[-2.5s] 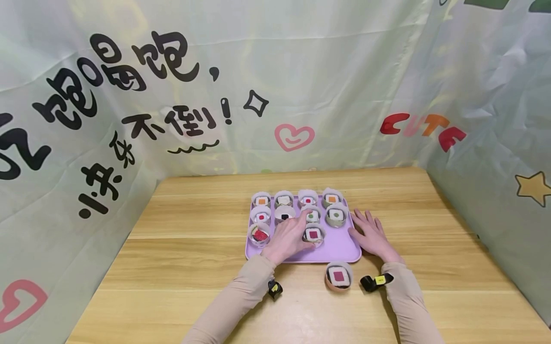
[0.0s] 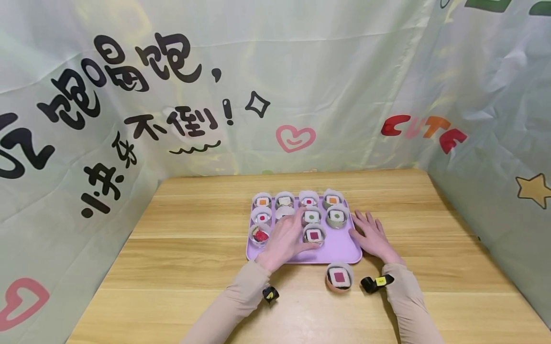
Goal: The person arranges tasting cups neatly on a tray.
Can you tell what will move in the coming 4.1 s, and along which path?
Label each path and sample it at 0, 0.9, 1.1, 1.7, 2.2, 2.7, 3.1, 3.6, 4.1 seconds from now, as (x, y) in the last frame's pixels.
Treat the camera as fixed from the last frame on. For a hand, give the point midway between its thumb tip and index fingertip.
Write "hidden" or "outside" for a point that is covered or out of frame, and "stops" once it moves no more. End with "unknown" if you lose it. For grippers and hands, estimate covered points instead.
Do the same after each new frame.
left hand: (315, 226) (248, 220) (252, 222) stops

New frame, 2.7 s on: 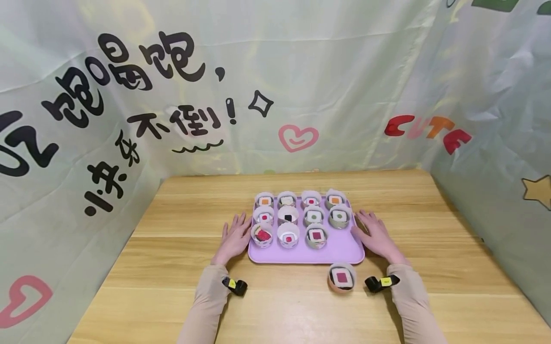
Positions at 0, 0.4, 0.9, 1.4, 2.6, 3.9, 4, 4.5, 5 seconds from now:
orange tasting cup with magenta-centered sushi piece: (342, 278) (342, 278) (342, 278) (341, 277) (339, 275) (347, 244) stops
right hand: (361, 221) (354, 230) (341, 269) (342, 287) (337, 285) (344, 249) stops

